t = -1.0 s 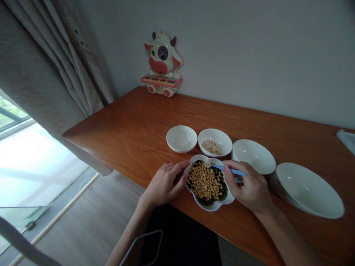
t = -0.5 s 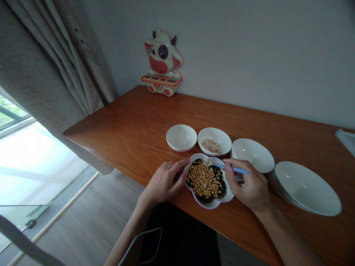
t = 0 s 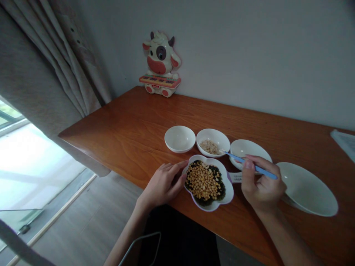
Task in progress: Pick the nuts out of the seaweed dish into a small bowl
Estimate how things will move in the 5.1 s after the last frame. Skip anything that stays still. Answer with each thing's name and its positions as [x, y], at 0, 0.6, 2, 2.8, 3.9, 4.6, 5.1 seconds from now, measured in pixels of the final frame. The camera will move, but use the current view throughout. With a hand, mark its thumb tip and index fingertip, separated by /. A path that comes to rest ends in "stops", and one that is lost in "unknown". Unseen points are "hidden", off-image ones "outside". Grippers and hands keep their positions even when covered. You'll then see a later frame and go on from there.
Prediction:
blue tweezers: [251, 165] [254, 157] [228, 170] [228, 172] [228, 174] [225, 176] [225, 173]
right hand: [244, 163]/[244, 157] [248, 158]/[251, 151] [224, 170]/[221, 165] [224, 171]/[220, 167] [224, 172]/[221, 169] [221, 175]/[217, 172] [220, 173]/[217, 169]

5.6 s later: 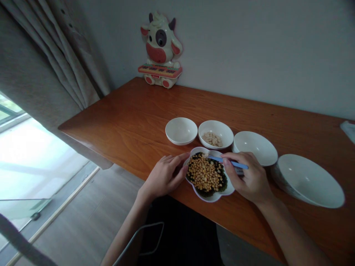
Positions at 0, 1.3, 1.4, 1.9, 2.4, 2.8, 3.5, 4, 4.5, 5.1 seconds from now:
blue tweezers: [229, 162] [228, 165] [228, 166] [227, 169] [227, 167] stops
right hand: [225, 162]/[222, 159] [224, 165]/[221, 162] [224, 166]/[221, 163] [224, 169]/[220, 166] [224, 167]/[220, 162] stops

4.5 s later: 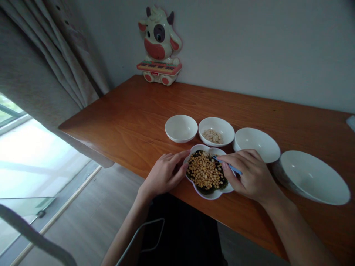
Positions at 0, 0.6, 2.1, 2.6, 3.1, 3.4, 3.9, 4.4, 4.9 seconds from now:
blue tweezers: [227, 165] [228, 163] [254, 154] [245, 159] [243, 164] [244, 163] [247, 154] [243, 153] [244, 167]
right hand: [224, 164]/[218, 160] [225, 162]/[220, 158] [247, 154]/[243, 145] [240, 156]/[236, 157] [239, 158]/[236, 166] [239, 159]/[234, 161] [236, 155]/[236, 146] [236, 155]/[235, 149] [235, 168]/[232, 166]

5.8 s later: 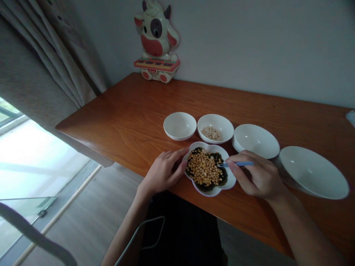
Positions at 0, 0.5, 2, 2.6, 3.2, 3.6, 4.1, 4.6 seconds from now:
blue tweezers: [236, 164] [235, 162] [253, 141] [236, 155] [231, 158] [229, 158] [225, 156] [226, 156]
right hand: [230, 165]/[228, 165] [230, 164]/[226, 163] [247, 140]/[241, 136] [230, 154]/[225, 154] [225, 158]/[223, 159] [223, 158]/[221, 158] stops

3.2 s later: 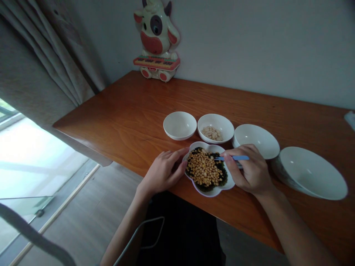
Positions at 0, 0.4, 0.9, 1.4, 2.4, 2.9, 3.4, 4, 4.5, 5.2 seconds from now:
blue tweezers: [231, 158] [229, 158] [226, 157] [226, 156] [231, 155] [252, 147] [243, 153] [227, 153] [227, 154] [236, 155]
small pale nut: hidden hidden hidden hidden [211, 154] [223, 137] hidden hidden hidden hidden
right hand: [225, 158]/[223, 160] [223, 158]/[222, 159] [222, 158]/[220, 157] [222, 157]/[219, 157] [227, 154]/[221, 153] [244, 148]/[237, 140] [235, 152]/[229, 148] [221, 155]/[219, 153] [221, 154]/[218, 151] [231, 154]/[226, 151]

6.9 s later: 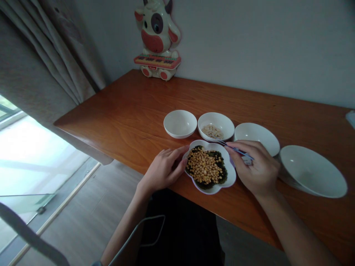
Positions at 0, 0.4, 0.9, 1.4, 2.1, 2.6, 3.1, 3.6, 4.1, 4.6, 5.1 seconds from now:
blue tweezers: [234, 149] [238, 148] [246, 150] [240, 154] [230, 154] [232, 147] [222, 147] [222, 147] [222, 148] [221, 149] [221, 151]
right hand: [228, 150]/[228, 144] [229, 150]/[228, 144] [235, 151]/[236, 148] [226, 152]/[228, 148] [219, 153]/[217, 148] [219, 150]/[218, 144] [216, 150]/[214, 147] [215, 149]/[214, 147] [215, 150]/[213, 148] stops

